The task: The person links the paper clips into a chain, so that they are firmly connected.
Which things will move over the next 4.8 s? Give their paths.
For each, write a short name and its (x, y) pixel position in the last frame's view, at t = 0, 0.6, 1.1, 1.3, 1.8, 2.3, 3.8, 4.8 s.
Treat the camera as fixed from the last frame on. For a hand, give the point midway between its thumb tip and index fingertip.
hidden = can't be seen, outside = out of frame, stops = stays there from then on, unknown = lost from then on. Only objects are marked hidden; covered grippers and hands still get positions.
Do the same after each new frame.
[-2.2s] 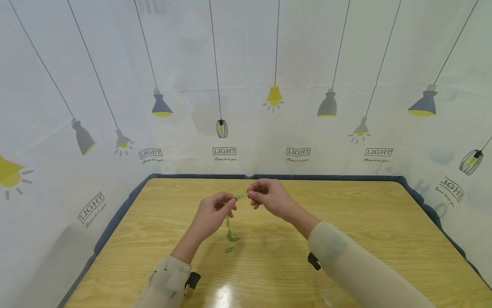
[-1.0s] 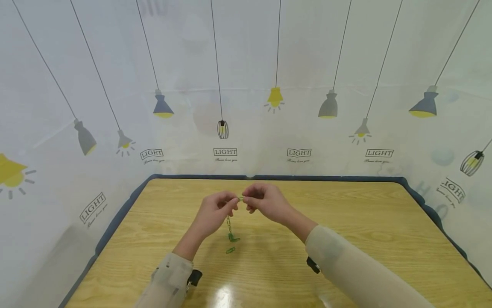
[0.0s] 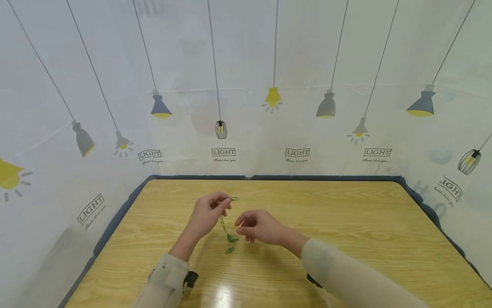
green paper clip chain: (224, 223) (223, 222) (224, 223) (224, 223) (225, 224) (228, 223) (244, 225) (249, 225)
single green paper clip: (229, 251) (229, 251) (231, 255) (230, 256) (232, 256) (239, 249) (268, 195) (279, 202)
left hand: (233, 197) (234, 198) (235, 199) (235, 200) (237, 200) (239, 198) (256, 191) (261, 195)
right hand: (237, 225) (233, 245) (234, 249) (235, 250) (239, 250) (244, 244) (269, 190) (278, 192)

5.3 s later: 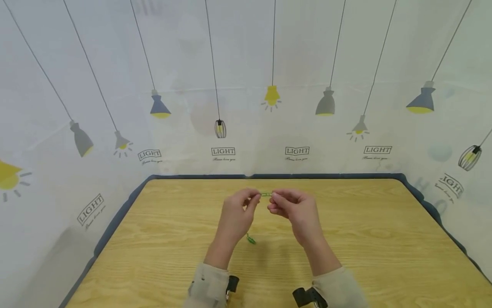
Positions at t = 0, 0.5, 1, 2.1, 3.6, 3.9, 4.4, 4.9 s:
green paper clip chain: (249, 224) (251, 225) (250, 224) (273, 195) (277, 199) stops
left hand: (261, 194) (263, 196) (262, 194) (249, 197) (246, 202) (247, 203) (244, 203) (242, 204)
right hand: (272, 192) (271, 194) (275, 195) (299, 191) (309, 193) (312, 194) (315, 193) (318, 192)

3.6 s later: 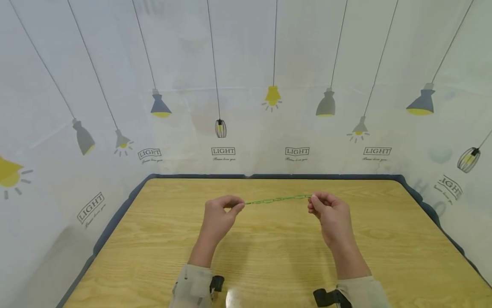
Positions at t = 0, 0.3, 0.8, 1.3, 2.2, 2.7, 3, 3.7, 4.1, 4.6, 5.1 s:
green paper clip chain: (277, 199) (278, 200) (279, 200) (279, 201) (282, 199) (276, 211) (276, 218) (275, 222) (274, 219) (273, 219) (271, 222)
left hand: (246, 202) (247, 203) (244, 202) (242, 203) (239, 201) (244, 197) (250, 198) (272, 199) (277, 202) stops
right hand: (309, 194) (312, 194) (315, 194) (318, 192) (324, 190) (310, 193) (304, 195) (287, 196) (283, 194) (280, 196) (274, 200)

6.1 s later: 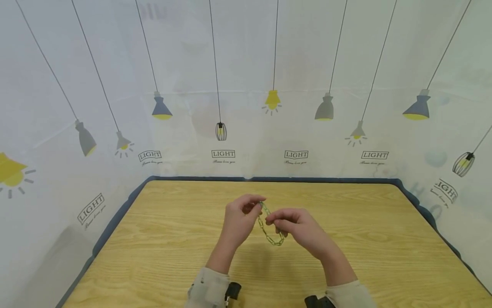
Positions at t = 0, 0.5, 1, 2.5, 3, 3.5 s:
green paper clip chain: (271, 225) (270, 221) (274, 218) (271, 237) (271, 245) (272, 246)
left hand: (264, 199) (263, 200) (266, 206) (265, 227) (263, 235) (262, 239)
right hand: (270, 216) (277, 214) (281, 211) (276, 232) (278, 242) (278, 242)

